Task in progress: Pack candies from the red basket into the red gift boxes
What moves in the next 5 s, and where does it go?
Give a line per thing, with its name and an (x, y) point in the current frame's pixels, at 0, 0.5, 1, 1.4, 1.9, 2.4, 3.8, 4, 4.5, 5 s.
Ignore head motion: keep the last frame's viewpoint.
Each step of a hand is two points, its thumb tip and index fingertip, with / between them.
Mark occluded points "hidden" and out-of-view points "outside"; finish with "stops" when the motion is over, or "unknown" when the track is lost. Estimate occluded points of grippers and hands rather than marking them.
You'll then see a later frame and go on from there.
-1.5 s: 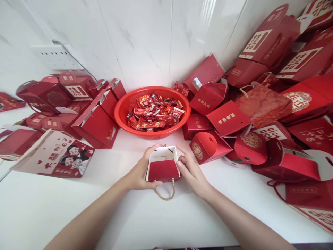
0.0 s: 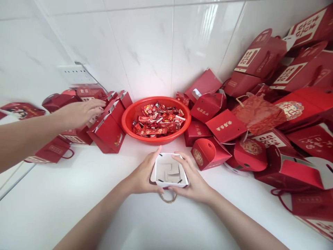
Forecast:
dark red candy packet: hidden hidden hidden hidden hidden (165, 150) (167, 161) stops
left hand: (165, 195)/(160, 148) (173, 110)/(173, 107) (172, 117)/(168, 114) (176, 119)/(175, 108) (170, 97)/(169, 99) (163, 141)/(162, 143) (155, 137)/(154, 131) (155, 130)/(153, 133) (151, 135)/(153, 129) (153, 128)/(153, 129)

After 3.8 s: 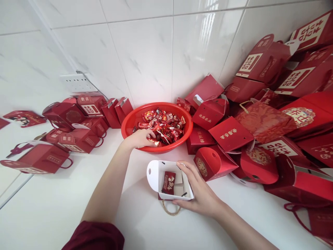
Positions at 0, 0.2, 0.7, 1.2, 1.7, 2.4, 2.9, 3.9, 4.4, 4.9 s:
red candy packet with round white emblem: hidden hidden hidden hidden (153, 125) (166, 183) stops
left hand: (156, 146)/(156, 139) (156, 138)/(154, 141) (152, 143)/(154, 137) (154, 136)/(154, 137) (150, 121)/(149, 119) (136, 124)/(142, 121) unknown

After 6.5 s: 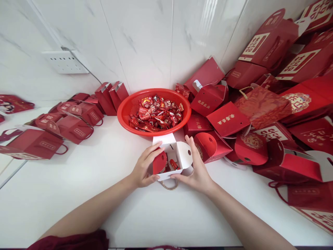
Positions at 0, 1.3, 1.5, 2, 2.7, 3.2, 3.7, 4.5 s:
small red gift box with rope handle: (170, 160) (173, 166) (174, 167) (173, 165) (173, 167) hidden hidden (78, 85)
left hand: (160, 180)/(163, 149) (165, 188)/(168, 155) (170, 195)/(170, 162) (169, 191)/(151, 145) (166, 188)/(173, 162) unknown
right hand: (171, 176)/(192, 138) (182, 180)/(176, 151) (183, 165)/(183, 145) (181, 165)/(182, 140) (181, 162)/(176, 160) (178, 165)/(174, 156) (177, 165)/(172, 156) (178, 171)/(172, 170)

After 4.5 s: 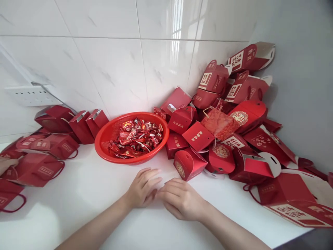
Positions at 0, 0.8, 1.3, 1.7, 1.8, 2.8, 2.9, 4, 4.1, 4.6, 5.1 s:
red gift box with rounded flaps and gold emblem: (182, 119) (182, 119) (179, 113) (144, 180) (143, 197) (158, 194) (159, 194) (151, 202) (143, 208) (137, 200) (144, 197)
right hand: (164, 200)/(157, 201) (184, 120)/(190, 117) (193, 111)/(196, 101) (174, 133)/(156, 136) (158, 151)/(144, 157) (163, 170)/(158, 168) (164, 169)/(159, 168) (146, 181)/(148, 182) (145, 182)/(143, 185) (146, 185)/(155, 191) (154, 185)/(161, 188)

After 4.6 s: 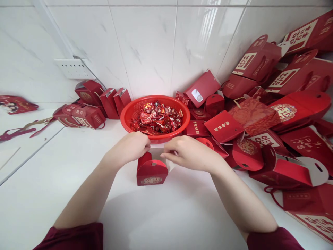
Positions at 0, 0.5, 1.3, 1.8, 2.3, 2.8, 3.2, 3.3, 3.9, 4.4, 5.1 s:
red gift box with rounded flaps and gold emblem: (152, 167) (158, 168) (164, 165) (165, 164) (164, 164) (162, 165) (165, 167) stops
left hand: (145, 149)/(142, 154) (151, 151)/(153, 153) (146, 170)/(151, 161) (149, 169)/(150, 167) (150, 167)/(151, 165) (149, 158)/(152, 161) (147, 165)/(156, 166) (146, 167)/(157, 165) (151, 157)/(154, 158) (155, 154)/(161, 150) (135, 118)/(136, 121)
right hand: (165, 154)/(171, 162) (170, 159)/(175, 163) (175, 154)/(180, 159) (172, 155)/(177, 155) unknown

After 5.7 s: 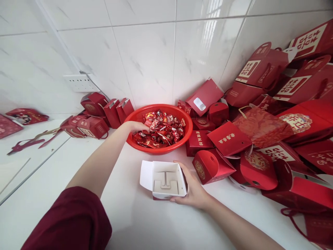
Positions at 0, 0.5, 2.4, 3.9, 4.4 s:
left hand: (151, 133)/(148, 135) (148, 121)/(153, 121) (149, 119)/(150, 121) (147, 114)/(147, 113) (149, 123)/(151, 121)

